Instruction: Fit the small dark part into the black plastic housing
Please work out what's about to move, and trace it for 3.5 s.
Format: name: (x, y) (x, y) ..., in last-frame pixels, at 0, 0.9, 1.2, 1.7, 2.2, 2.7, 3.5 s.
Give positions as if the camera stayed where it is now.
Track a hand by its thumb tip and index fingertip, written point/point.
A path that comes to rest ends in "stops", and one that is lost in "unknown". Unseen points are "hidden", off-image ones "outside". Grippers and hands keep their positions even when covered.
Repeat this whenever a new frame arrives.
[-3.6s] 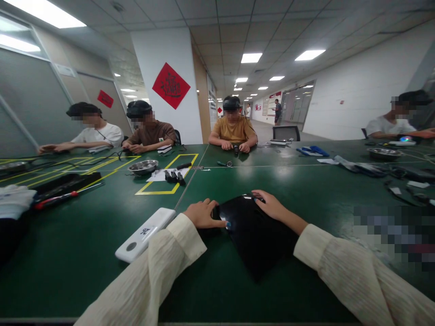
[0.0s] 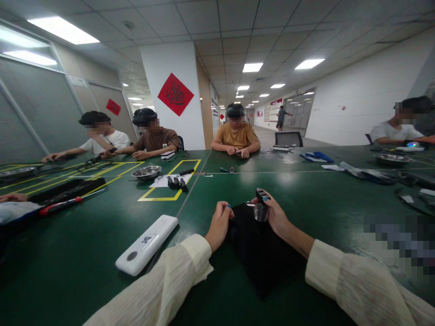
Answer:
left hand: (229, 207)/(229, 208) (233, 211)/(233, 212) (235, 213)/(235, 214) (244, 217)/(239, 222) (243, 217)/(240, 221) (243, 216)/(242, 219) (243, 219)/(243, 218)
right hand: (265, 199)/(259, 193) (258, 204)/(262, 191) (262, 198)/(266, 189) (257, 202)/(258, 194) (258, 206)/(254, 198) (259, 209)/(255, 202) (259, 211)/(255, 204)

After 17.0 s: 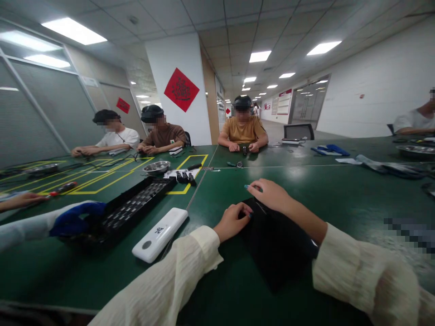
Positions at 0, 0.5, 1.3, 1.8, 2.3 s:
right hand: (247, 188)/(248, 190) (251, 194)/(252, 199) (269, 199)/(269, 200) (275, 200)/(274, 201) (274, 194)/(275, 194)

